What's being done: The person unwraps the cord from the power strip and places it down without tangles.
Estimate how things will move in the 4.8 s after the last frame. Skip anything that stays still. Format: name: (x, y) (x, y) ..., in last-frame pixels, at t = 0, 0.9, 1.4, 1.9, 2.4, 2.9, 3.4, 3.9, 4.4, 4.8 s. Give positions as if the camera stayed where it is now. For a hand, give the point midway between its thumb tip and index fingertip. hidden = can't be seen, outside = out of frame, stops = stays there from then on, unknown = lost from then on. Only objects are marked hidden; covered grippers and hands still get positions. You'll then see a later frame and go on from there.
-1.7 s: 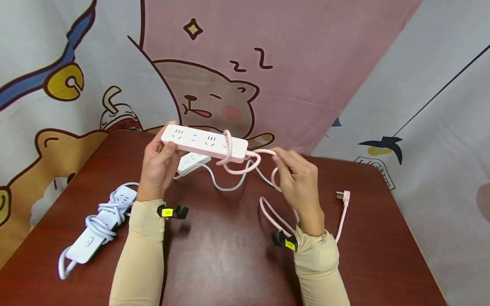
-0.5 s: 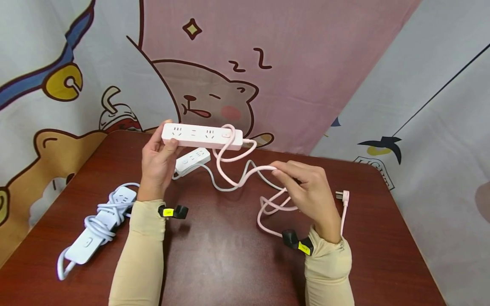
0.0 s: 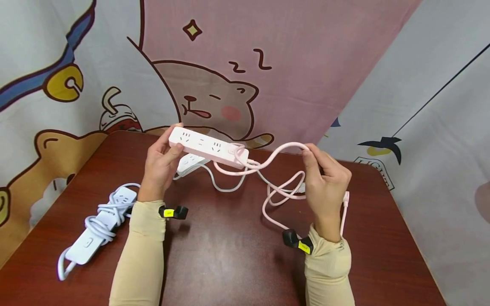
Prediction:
pink power strip with cord: (208, 147) (196, 141) (184, 129) (188, 134) (186, 147) (195, 152) (197, 151) (201, 146) stops
left hand: (187, 132) (172, 128) (159, 124) (172, 134) (172, 148) (184, 159) (186, 157) (179, 157) (93, 194) (76, 241)
right hand: (310, 147) (310, 154) (321, 160) (334, 164) (326, 176) (322, 188) (348, 193) (294, 198) (195, 198) (149, 190)

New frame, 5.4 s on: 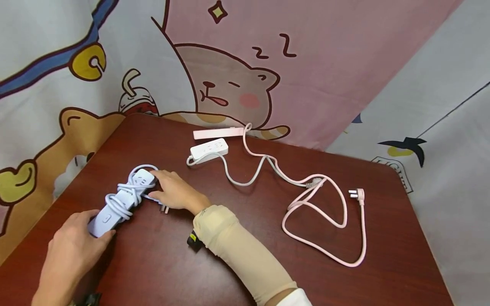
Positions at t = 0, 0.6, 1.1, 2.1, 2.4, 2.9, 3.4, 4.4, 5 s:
light blue power strip with cord: (122, 202) (147, 162) (220, 138) (255, 141) (265, 152) (259, 142) (250, 128) (251, 135) (262, 147)
left hand: (109, 223) (127, 173) (186, 144) (220, 141) (237, 149) (235, 143) (222, 133) (227, 136) (240, 146)
right hand: (154, 182) (193, 155) (278, 139) (326, 153) (332, 151) (337, 153) (328, 168) (324, 173) (311, 144)

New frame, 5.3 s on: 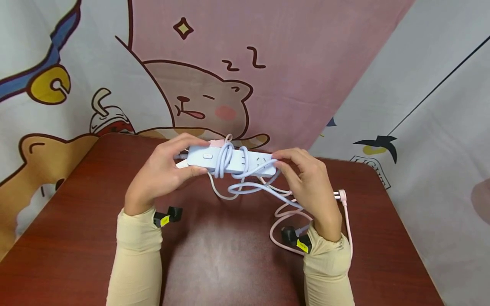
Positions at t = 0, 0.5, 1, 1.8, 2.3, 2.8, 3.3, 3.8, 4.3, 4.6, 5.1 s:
light blue power strip with cord: (231, 161) (225, 153) (214, 142) (221, 151) (225, 157) (223, 156) (217, 149) (210, 144) (214, 145) (219, 150) (229, 163)
left hand: (213, 159) (206, 153) (192, 146) (200, 151) (207, 156) (206, 156) (200, 150) (191, 146) (194, 147) (200, 150) (211, 160)
right hand: (279, 161) (282, 162) (284, 164) (293, 155) (308, 148) (311, 151) (306, 163) (298, 170) (303, 162) (308, 157) (326, 149)

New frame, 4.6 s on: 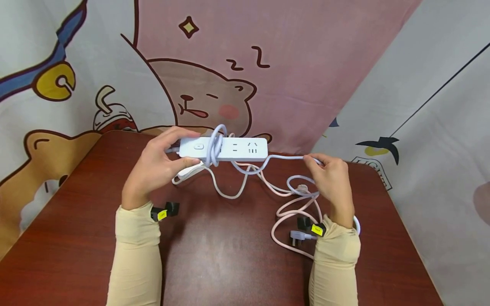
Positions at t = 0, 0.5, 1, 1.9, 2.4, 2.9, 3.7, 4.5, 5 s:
light blue power strip with cord: (223, 149) (233, 162) (232, 167) (219, 155) (216, 152) (210, 142) (221, 147) (226, 148) (221, 146)
left hand: (204, 149) (215, 159) (214, 162) (203, 153) (200, 150) (194, 144) (203, 147) (208, 149) (204, 146)
right hand: (311, 157) (329, 149) (348, 144) (362, 145) (366, 149) (357, 161) (335, 174) (268, 165) (263, 172)

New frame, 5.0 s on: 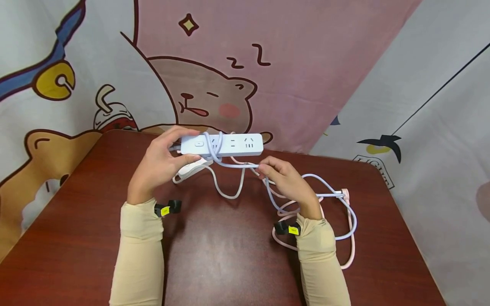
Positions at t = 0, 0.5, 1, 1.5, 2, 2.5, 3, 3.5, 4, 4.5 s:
light blue power strip with cord: (222, 144) (220, 144) (225, 150) (234, 159) (237, 171) (231, 163) (225, 152) (220, 141) (211, 128) (209, 126)
left hand: (204, 145) (202, 145) (206, 149) (216, 156) (220, 166) (215, 160) (209, 150) (203, 142) (193, 133) (191, 132)
right hand: (264, 171) (265, 166) (272, 159) (286, 152) (301, 144) (312, 143) (311, 148) (300, 162) (296, 175) (293, 170)

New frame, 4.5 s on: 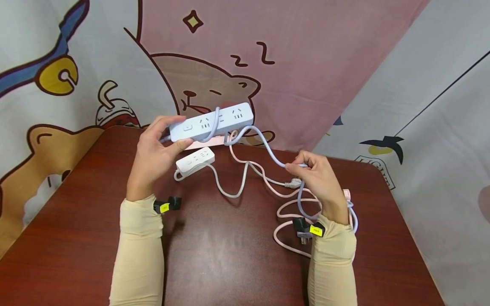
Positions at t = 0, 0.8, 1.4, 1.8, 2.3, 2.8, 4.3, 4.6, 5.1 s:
light blue power strip with cord: (212, 124) (222, 139) (227, 154) (226, 154) (221, 150) (217, 140) (223, 171) (223, 169) (205, 144)
left hand: (194, 130) (203, 141) (210, 151) (210, 151) (206, 149) (201, 141) (208, 155) (206, 153) (188, 138)
right hand: (296, 169) (297, 164) (315, 153) (334, 148) (350, 149) (346, 158) (369, 146) (379, 147) (361, 155)

